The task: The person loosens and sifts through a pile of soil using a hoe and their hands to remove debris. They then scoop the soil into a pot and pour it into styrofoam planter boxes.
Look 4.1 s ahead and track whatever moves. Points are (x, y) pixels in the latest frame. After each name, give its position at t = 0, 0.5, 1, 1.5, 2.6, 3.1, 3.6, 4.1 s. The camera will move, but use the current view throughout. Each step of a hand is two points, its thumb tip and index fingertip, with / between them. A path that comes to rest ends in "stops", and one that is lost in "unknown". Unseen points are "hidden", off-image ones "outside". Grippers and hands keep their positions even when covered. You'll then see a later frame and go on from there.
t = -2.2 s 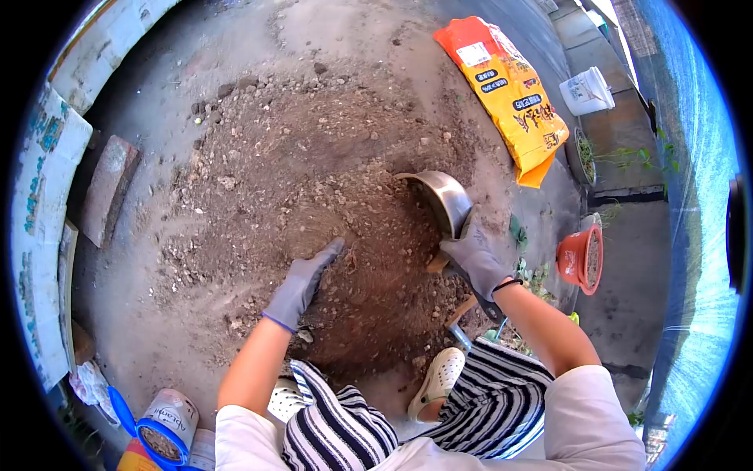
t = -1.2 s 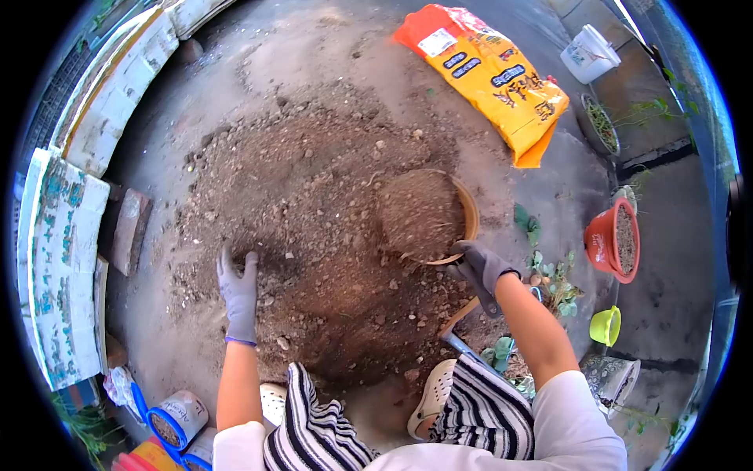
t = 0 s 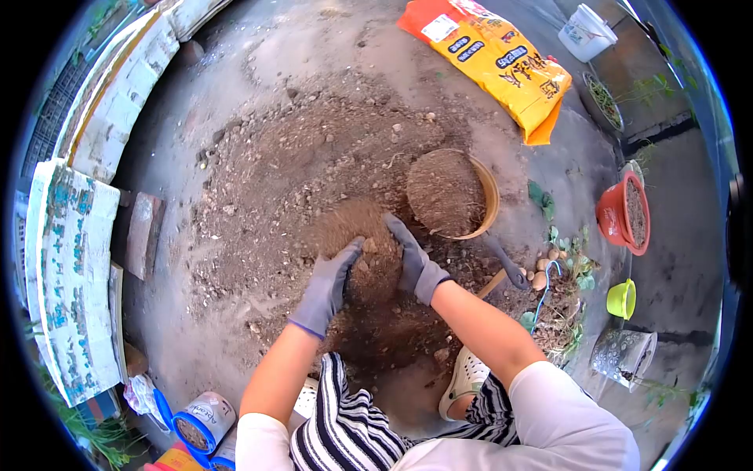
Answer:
metal saucepan with black handle: (453, 194) (453, 194) (448, 196) (464, 248) (30, 238) (53, 296) (59, 284) (65, 294)
left hand: (357, 243)/(357, 235) (464, 174)/(455, 170) (366, 224)/(366, 220) (273, 365)/(283, 354) unknown
right hand: (394, 217)/(364, 221) (504, 164)/(483, 168) (477, 221)/(464, 224) (488, 279)/(479, 285) unknown

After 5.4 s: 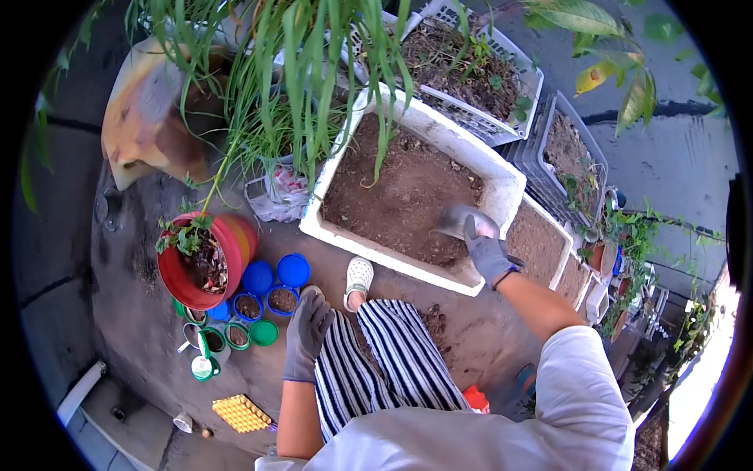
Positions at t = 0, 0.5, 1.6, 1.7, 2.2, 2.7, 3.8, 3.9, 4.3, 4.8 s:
metal saucepan with black handle: (462, 226) (471, 235) (495, 235) (506, 223) (514, 202) (483, 217) (401, 426) (406, 426) (419, 420) (428, 391)
left hand: (304, 300)/(311, 292) (323, 286)/(329, 278) (387, 279)/(391, 275) (376, 266)/(386, 267) (365, 264)/(370, 262) (362, 295)/(370, 295) (384, 342)/(382, 331) (399, 341)/(399, 326) (413, 307)/(413, 297) (419, 340)/(417, 324)
right hand: (479, 245)/(470, 220) (487, 253)/(487, 252) (485, 264)/(487, 268) (494, 252)/(495, 255) (495, 223)/(486, 211) (474, 258)/(464, 258) (389, 432)/(389, 430) (396, 433)/(398, 437) (410, 424)/(414, 434) (414, 398)/(424, 407)

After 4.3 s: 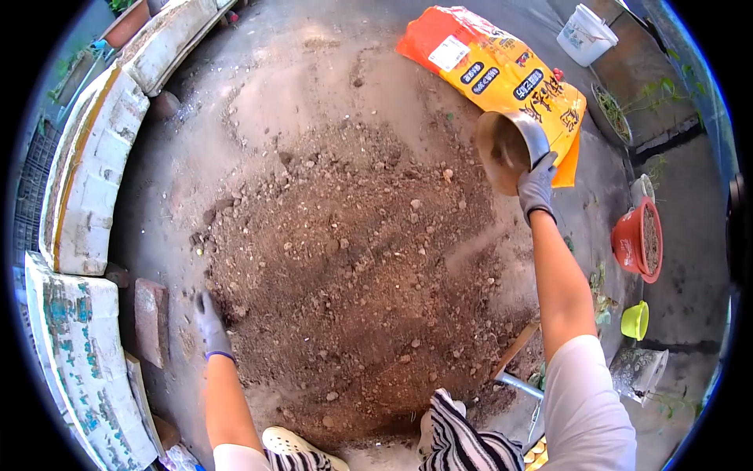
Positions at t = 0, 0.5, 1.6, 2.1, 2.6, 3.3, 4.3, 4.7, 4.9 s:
metal saucepan with black handle: (512, 151) (384, 171) (444, 230) (438, 320) hidden hidden hidden hidden hidden
left hand: (203, 292)/(202, 290) (235, 267)/(231, 269) (481, 263)/(454, 216) (225, 441)/(199, 406) unknown
right hand: (531, 171)/(557, 152) (422, 206)/(447, 163) (454, 279)/(445, 278) (478, 375)/(462, 373) unknown

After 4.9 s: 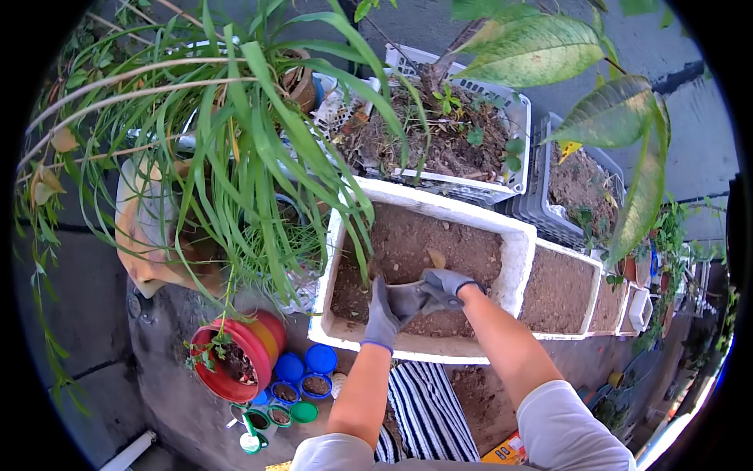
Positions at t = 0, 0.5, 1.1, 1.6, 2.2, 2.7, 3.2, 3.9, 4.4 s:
metal saucepan with black handle: (406, 280) (392, 301) (386, 322) (420, 320) (486, 421) outside (479, 458) (494, 429) (464, 426)
left hand: (376, 277)/(398, 282) (368, 313)/(398, 302) (369, 349)/(401, 327) (409, 346)/(439, 322) (455, 430)/(445, 404) (425, 448)/(417, 435) (397, 387)/(391, 373) (432, 393)/(432, 385) (443, 404)/(444, 395)
right hand: (420, 288)/(421, 290) (402, 286)/(409, 287) (381, 310)/(392, 301) (415, 307)/(425, 301) (479, 449)/(466, 443) outside (472, 466)/outside (485, 439)/(496, 444) (453, 438)/(470, 439)

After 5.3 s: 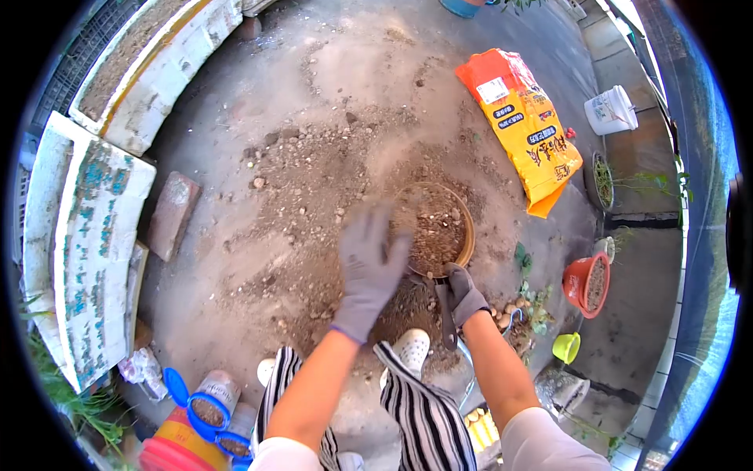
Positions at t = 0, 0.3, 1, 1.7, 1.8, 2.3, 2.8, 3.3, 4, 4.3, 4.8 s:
metal saucepan with black handle: (428, 230) (428, 232) hidden (35, 192) (44, 202) (42, 209) (46, 234) hidden (45, 276) hidden (347, 273)
left hand: (406, 235)/(387, 202) (198, 349)/(177, 321) unknown
right hand: (441, 268)/(434, 267) (450, 291)/(441, 291) unknown

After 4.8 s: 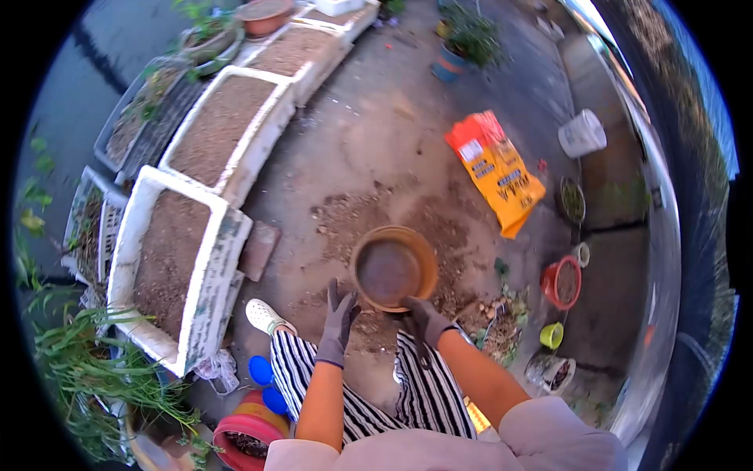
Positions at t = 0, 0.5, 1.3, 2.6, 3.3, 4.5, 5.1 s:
metal saucepan with black handle: (394, 268) (487, 297) (454, 269) (447, 278) (445, 279) (444, 280) (437, 281)
left hand: (352, 295)/(333, 282) (353, 307)/(335, 305) (375, 290)/(360, 274) (385, 234)/(391, 220) (417, 264)/(412, 262) (404, 282)/(408, 273) (403, 288)/(397, 279)
right hand: (403, 300)/(396, 302) (494, 311)/(509, 306) (460, 283)/(478, 272) (449, 301)/(450, 301) (450, 295)/(447, 296) (448, 296)/(446, 298) (447, 304)/(443, 306)

